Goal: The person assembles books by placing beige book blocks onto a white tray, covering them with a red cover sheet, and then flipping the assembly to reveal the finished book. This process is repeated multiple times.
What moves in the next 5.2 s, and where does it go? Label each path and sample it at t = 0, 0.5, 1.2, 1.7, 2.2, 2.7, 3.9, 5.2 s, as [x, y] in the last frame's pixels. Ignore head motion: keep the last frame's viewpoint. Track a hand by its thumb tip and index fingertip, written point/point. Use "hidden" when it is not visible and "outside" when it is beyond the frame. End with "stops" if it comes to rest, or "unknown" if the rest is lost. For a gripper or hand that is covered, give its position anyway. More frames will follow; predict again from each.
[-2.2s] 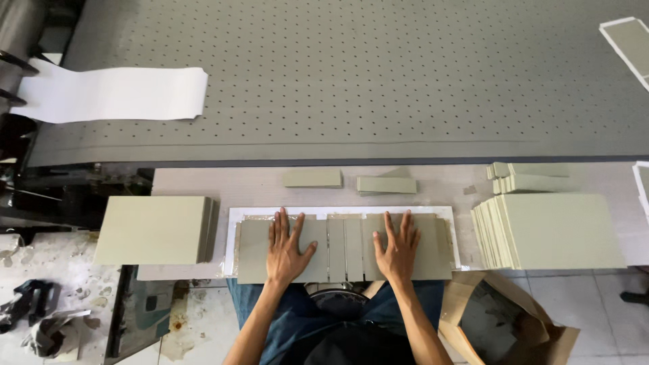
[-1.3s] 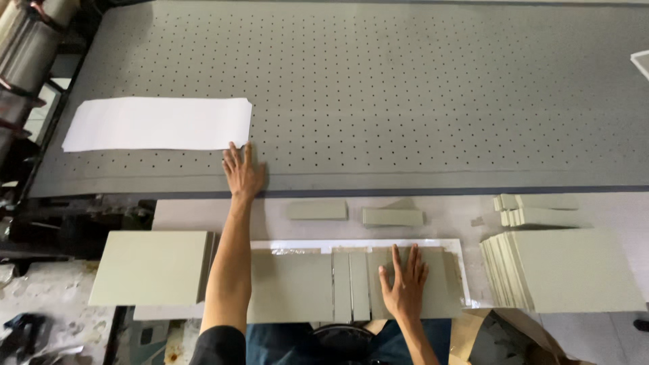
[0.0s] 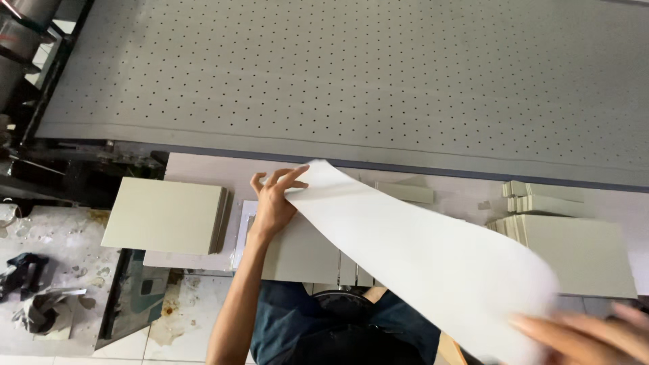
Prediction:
red cover sheet with white back: [426, 253] [426, 258] [357, 256] [354, 256] stops
left hand: [297, 201]/[306, 167] [273, 209]/[250, 199] [244, 243]/[256, 217] [244, 238]/[256, 216] [251, 238]/[257, 222] [245, 235]/[253, 215] [289, 228]/[278, 209] [310, 295]/[319, 247]

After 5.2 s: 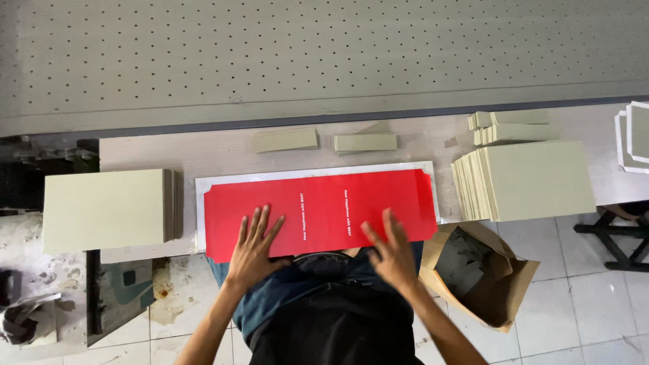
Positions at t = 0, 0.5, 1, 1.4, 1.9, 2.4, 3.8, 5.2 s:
red cover sheet with white back: [322, 213] [307, 179] outside [594, 60] stops
large beige board: hidden [246, 169] outside outside hidden hidden hidden hidden
large beige board: hidden [382, 195] [299, 53] [596, 62] stops
narrow beige spine strip: hidden [308, 178] outside outside outside hidden hidden hidden
narrow beige spine strip: hidden [330, 184] outside [317, 11] stops
large beige board: [540, 180] [540, 180] [540, 180] [540, 179] [535, 183] [377, 216] [385, 204] [386, 206]
large beige board: [103, 211] [103, 211] [103, 211] [103, 211] [101, 209] [116, 218] [223, 229] [285, 220]
left hand: [285, 262]/[284, 215] [210, 148]/[222, 141] unknown
right hand: [370, 252]/[364, 227] [416, 202]/[412, 194] [350, 77]/[352, 75] [480, 188]/[525, 168] [522, 214]/[529, 200] [375, 255]/[381, 232] [357, 222]/[366, 195] [317, 227]/[333, 184]

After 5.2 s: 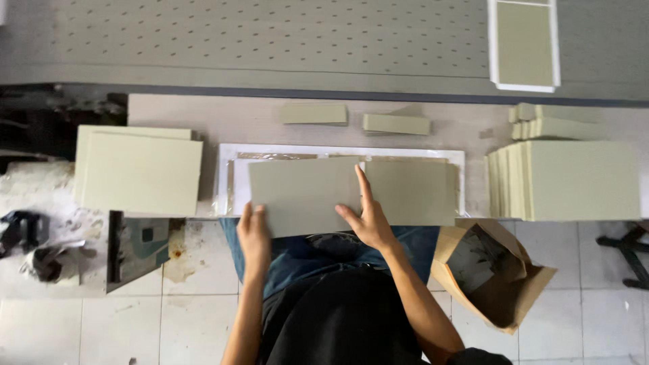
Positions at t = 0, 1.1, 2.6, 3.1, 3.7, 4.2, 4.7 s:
large beige board: [306, 196] [281, 191] stops
left hand: [261, 211]/[248, 201] [292, 184]/[277, 163] [342, 211]/[345, 183] [338, 211]/[344, 181] [346, 206]/[347, 178] [340, 199]/[347, 172] [305, 193]/[305, 165]
right hand: [340, 206]/[359, 164] [368, 150]/[373, 130] [348, 206]/[352, 183] [343, 208]/[351, 182] [349, 211]/[355, 186] [352, 198]/[350, 174] [314, 212]/[318, 175]

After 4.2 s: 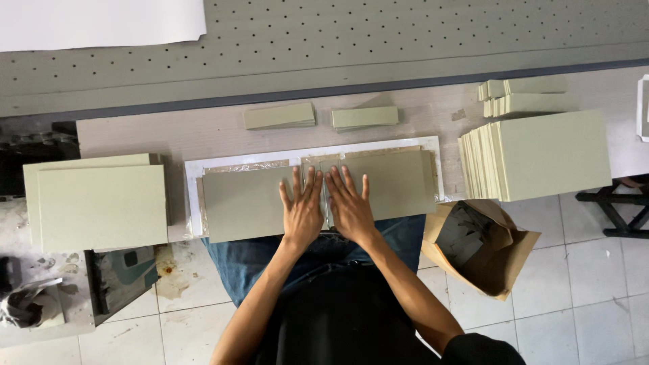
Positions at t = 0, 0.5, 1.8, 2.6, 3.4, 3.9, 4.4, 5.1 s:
red cover sheet with white back: [101, 22] [101, 22] [101, 22] outside [324, 61] [520, 181] [442, 187] [329, 208]
left hand: [318, 202]/[321, 174] [281, 201]/[277, 173] [261, 197]/[252, 172] [356, 59]/[355, 24] [378, 115]/[369, 62] [347, 96]/[361, 81] [251, 111]/[213, 103] [199, 198]/[206, 186]
right hand: [329, 199]/[325, 176] [292, 220]/[290, 183] [374, 178]/[383, 153] [387, 174]/[409, 148] [414, 133]/[422, 110] outside outside [456, 192]/[450, 183]

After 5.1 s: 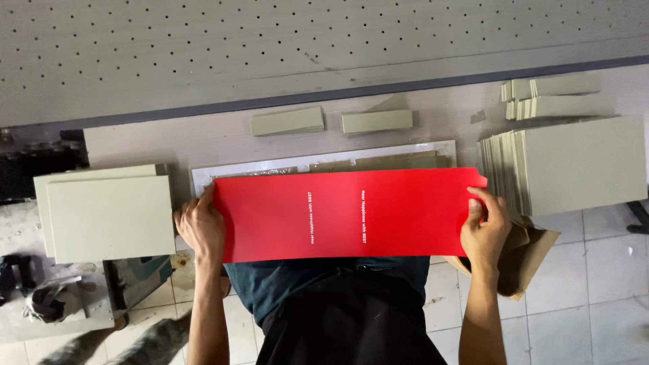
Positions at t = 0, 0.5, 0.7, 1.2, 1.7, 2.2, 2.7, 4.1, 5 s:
red cover sheet with white back: [340, 215] [335, 207] [334, 206] [332, 207] [323, 199] [326, 201] [334, 199] stops
left hand: [208, 201]/[214, 188] [206, 204]/[213, 184] [206, 202]/[212, 183] [206, 193]/[206, 188] [199, 176]/[188, 197] [208, 190]/[204, 180] [212, 200]/[207, 173] [321, 197]/[313, 171] [293, 189]/[281, 164]
right hand: [475, 198]/[469, 189] [465, 187]/[458, 177] [462, 183]/[456, 174] [451, 177]/[444, 161] [447, 182]/[442, 155] [445, 183]/[439, 154] [443, 176]/[458, 152] [370, 191]/[389, 163] [384, 182]/[405, 157]

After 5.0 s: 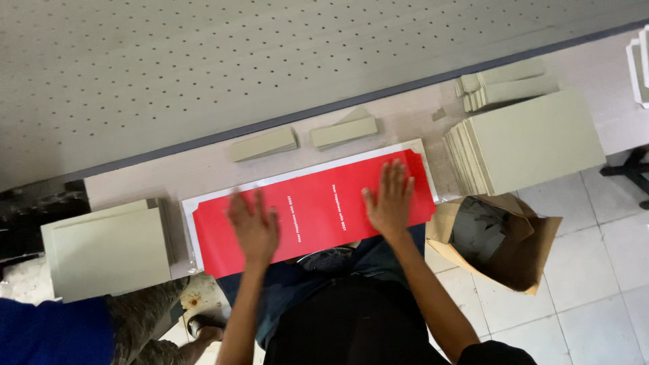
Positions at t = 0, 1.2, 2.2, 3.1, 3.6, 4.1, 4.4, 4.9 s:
red cover sheet with white back: [315, 213] [315, 213] [315, 213] outside [407, 0] stops
large beige board: hidden hidden hidden [312, 54] [347, 11] stops
large beige board: [536, 141] [536, 141] [536, 141] [536, 141] [536, 141] [530, 186] [359, 230] [368, 226]
left hand: [277, 208]/[263, 187] [292, 205]/[287, 182] [250, 270]/[255, 231] unknown
right hand: [361, 191]/[376, 164] [315, 260]/[311, 226] [398, 227]/[382, 205] [347, 71]/[345, 65] [490, 147]/[519, 128] [538, 224]/[539, 210] [366, 272]/[365, 262] [365, 255]/[351, 233]

